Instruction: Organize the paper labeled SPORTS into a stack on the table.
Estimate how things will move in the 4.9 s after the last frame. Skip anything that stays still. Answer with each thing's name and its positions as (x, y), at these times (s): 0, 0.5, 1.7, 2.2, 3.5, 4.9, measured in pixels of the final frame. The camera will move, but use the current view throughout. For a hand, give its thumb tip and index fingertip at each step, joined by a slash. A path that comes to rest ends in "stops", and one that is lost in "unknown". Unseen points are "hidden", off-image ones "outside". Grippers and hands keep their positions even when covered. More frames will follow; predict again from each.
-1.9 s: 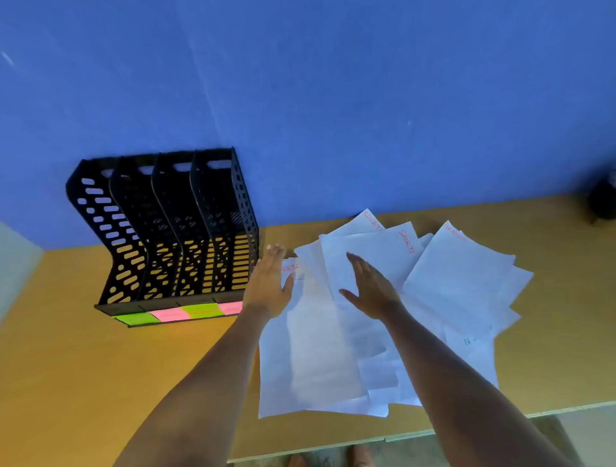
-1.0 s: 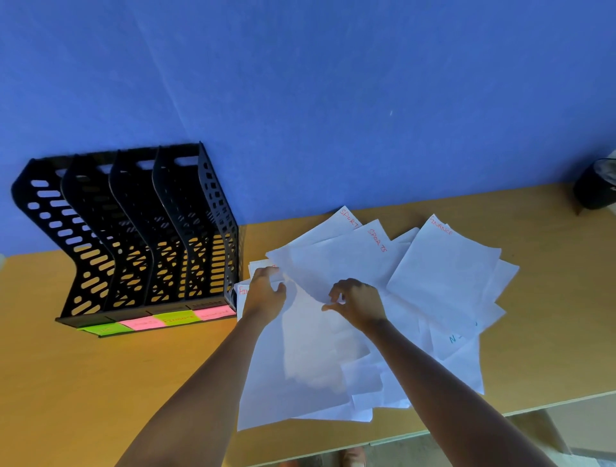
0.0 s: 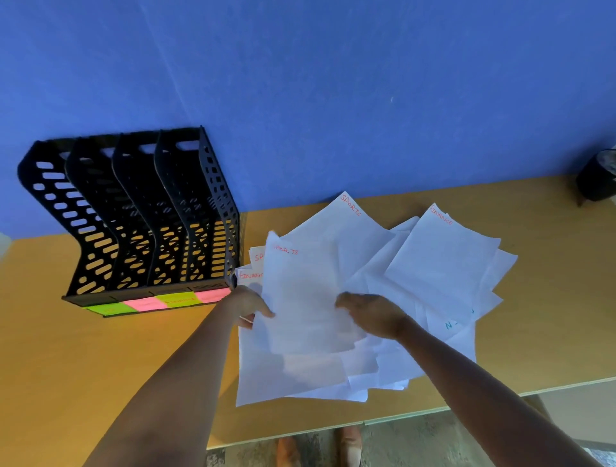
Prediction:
stack of white SPORTS papers: (308, 296) (289, 317) (300, 312) (292, 319) (296, 318) (300, 316)
white SPORTS sheet: (342, 236) (315, 253) (308, 280) (311, 285) hidden hidden
white SPORTS sheet: hidden hidden (369, 268) (369, 268) (343, 277) (345, 275)
left hand: (272, 320)/(263, 310) (264, 329)/(259, 328) (276, 301)/(270, 301) (264, 324)/(258, 322) (266, 322)/(263, 317) (269, 324)/(268, 316)
right hand: (356, 305)/(341, 298) (338, 266)/(357, 278) (335, 302)/(335, 296) (354, 288)/(363, 287) (384, 285)/(382, 295) (369, 301)/(393, 293)

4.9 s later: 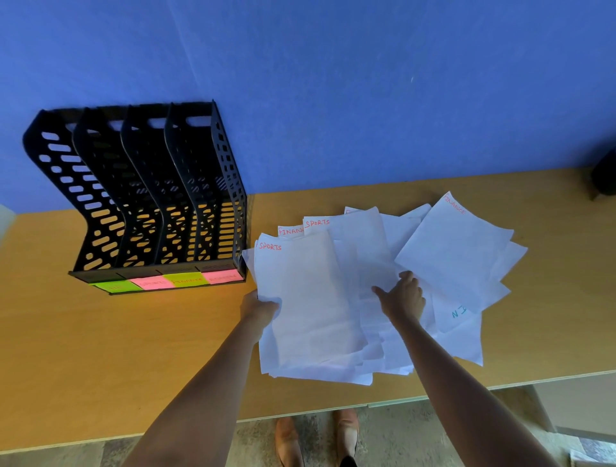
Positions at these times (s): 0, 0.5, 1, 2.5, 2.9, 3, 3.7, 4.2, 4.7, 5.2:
stack of white SPORTS papers: (308, 300) (305, 299) (301, 312) (310, 301) (303, 317) (312, 301) (340, 287) (347, 220) (336, 258) (338, 233)
white SPORTS sheet: (358, 260) (362, 254) (347, 243) hidden hidden hidden hidden hidden hidden hidden
white SPORTS sheet: hidden hidden hidden (415, 221) (336, 260) (320, 288) hidden hidden hidden hidden
left hand: (276, 307)/(275, 299) (274, 303)/(270, 294) (275, 288)/(271, 290) (277, 299)/(272, 292) (266, 278)/(272, 291) (267, 277)/(273, 292) (319, 286)/(317, 278) (335, 237)/(331, 229) (325, 240)/(310, 236) (333, 229)/(319, 218)
right hand: (377, 288)/(402, 280) (417, 258)/(412, 254) (405, 271)/(400, 266) (465, 251)/(452, 255) (384, 278)/(379, 287) (365, 292)/(365, 291) (357, 273)/(365, 274) (368, 237)/(366, 239) (361, 250)/(367, 267) (355, 240)/(357, 239)

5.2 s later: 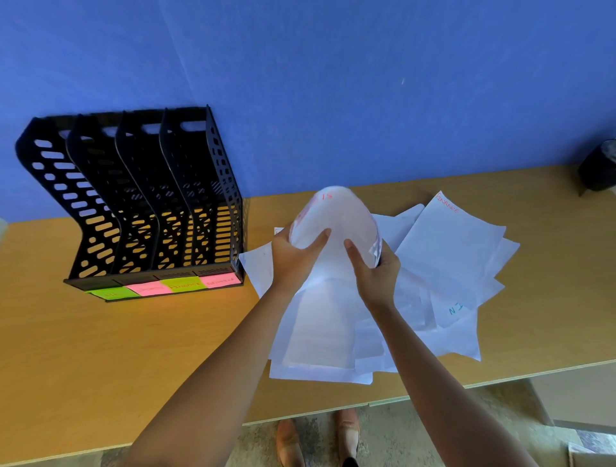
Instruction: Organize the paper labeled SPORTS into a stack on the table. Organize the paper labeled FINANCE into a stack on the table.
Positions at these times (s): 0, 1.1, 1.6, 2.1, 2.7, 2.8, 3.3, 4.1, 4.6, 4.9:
stack of white SPORTS papers: (334, 234) (341, 240) (325, 240) (241, 308) (157, 388) (141, 394) (129, 373) (124, 375) stops
stack of white FINANCE papers: (322, 323) (322, 323) (322, 323) (322, 323) (322, 323) (322, 323) (322, 323) (322, 323) (307, 308) (309, 311)
left hand: (329, 229)/(315, 219) (328, 245)/(307, 231) (317, 247)/(303, 240) (238, 300)/(229, 295) (145, 373)/(138, 370) (132, 377)/(126, 374) (97, 355)/(90, 354) (266, 305)/(258, 281) (286, 301)/(267, 285) (285, 294)/(281, 292)
right hand: (351, 240)/(353, 239) (345, 255)/(360, 237) (340, 247)/(346, 241) (272, 297)/(271, 298) (198, 360)/(210, 357) (195, 360)/(206, 352) (178, 346)/(187, 341) (313, 286)/(335, 276) (340, 292)/(357, 285) (368, 275)/(375, 266)

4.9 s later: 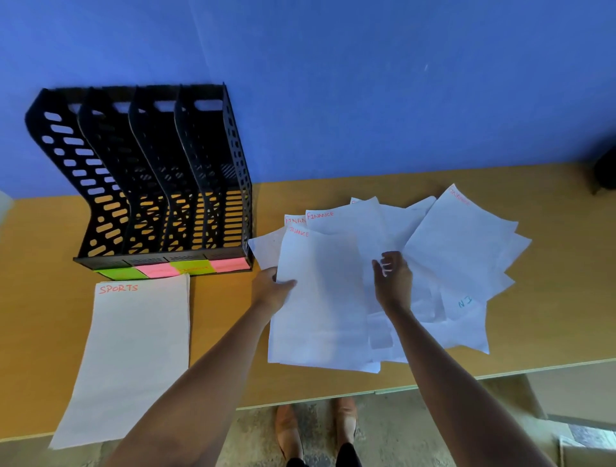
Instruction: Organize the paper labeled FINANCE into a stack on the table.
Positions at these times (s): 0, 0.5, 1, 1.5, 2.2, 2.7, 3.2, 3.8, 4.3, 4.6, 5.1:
stack of white FINANCE papers: (320, 299) (323, 289) (316, 312) (324, 291) (321, 292) (324, 291) (323, 292) (324, 292) (319, 290) (316, 306) (319, 287)
white FINANCE sheet: (460, 241) (460, 241) (344, 257) hidden hidden hidden hidden hidden hidden hidden hidden
white FINANCE sheet: (356, 223) (356, 223) (356, 223) (356, 223) (364, 243) (361, 241) (362, 243) (405, 223) (408, 213) (337, 265) hidden
left hand: (294, 281)/(290, 279) (282, 271)/(280, 286) (278, 270)/(280, 285) (285, 288)/(282, 281) (283, 290)/(280, 283) (283, 290)/(281, 282) (284, 292)/(284, 284) (283, 292)/(283, 284) (277, 291)/(280, 285) (268, 268)/(280, 281) (287, 291)/(279, 283)
right hand: (379, 265)/(387, 256) (440, 270)/(432, 253) (346, 308)/(332, 295) (366, 278)/(381, 266) (378, 281)/(408, 279) (372, 281)/(402, 273) (368, 281)/(395, 276) (450, 251)/(446, 253) (428, 259)/(422, 263) (371, 286)/(371, 285) (396, 284)/(437, 285)

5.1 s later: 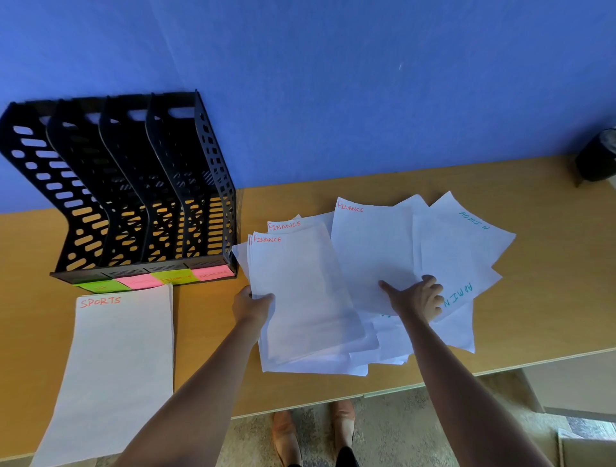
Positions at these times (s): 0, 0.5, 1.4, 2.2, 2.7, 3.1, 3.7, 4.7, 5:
stack of white FINANCE papers: (304, 291) (305, 290) (304, 292) (298, 295) (299, 294) (301, 292) (308, 292) (333, 258) (327, 218)
white FINANCE sheet: (375, 255) (372, 256) (385, 228) hidden hidden hidden hidden hidden hidden
white FINANCE sheet: (308, 221) (308, 221) (308, 221) (308, 221) (340, 237) (398, 213) (314, 277) hidden hidden
left hand: (271, 296)/(264, 289) (274, 293)/(265, 286) (272, 291)/(264, 288) (271, 297)/(259, 291) (270, 294)/(259, 288) (272, 292)/(262, 285) (262, 270)/(267, 278) (314, 251)/(308, 244) (319, 229)/(316, 221)
right hand: (381, 285)/(423, 284) (373, 285)/(412, 286) (416, 253)/(413, 253) (352, 275)/(378, 272) (385, 253)/(385, 254) (448, 244)/(443, 244) (359, 283)/(356, 279) (348, 256)/(357, 263) (350, 235)/(353, 233)

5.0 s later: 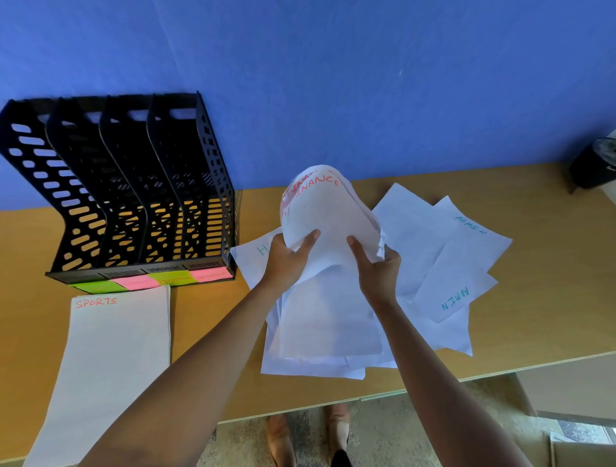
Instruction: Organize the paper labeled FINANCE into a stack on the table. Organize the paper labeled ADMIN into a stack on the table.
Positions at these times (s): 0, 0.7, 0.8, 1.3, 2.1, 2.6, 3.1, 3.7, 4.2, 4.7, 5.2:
stack of white FINANCE papers: (327, 221) (328, 252) (328, 260) (327, 221) (345, 244) (309, 248) (247, 318) (207, 353) (202, 357) (224, 354) (224, 358)
loose white ADMIN and HR papers: (371, 308) (371, 308) (371, 308) (371, 308) (371, 308) (371, 308) (371, 308) (302, 317) (324, 309) (349, 296) (354, 293)
left hand: (319, 232)/(316, 224) (316, 228)/(300, 218) (317, 234)/(299, 228) (317, 222)/(312, 212) (330, 245)/(307, 233) (298, 254)/(284, 249) (234, 316)/(223, 305) (190, 347)/(182, 344) (178, 349)/(170, 345) (192, 346)/(173, 329) (234, 312)/(218, 294)
right hand: (349, 239)/(353, 236) (352, 248)/(356, 244) (349, 255)/(351, 255) (347, 236)/(344, 236) (347, 262)/(360, 252) (323, 270)/(332, 266) (298, 291)/(290, 288) (253, 337)/(255, 307) (268, 324)/(266, 297) (292, 316)/(287, 290) (299, 303)/(304, 283)

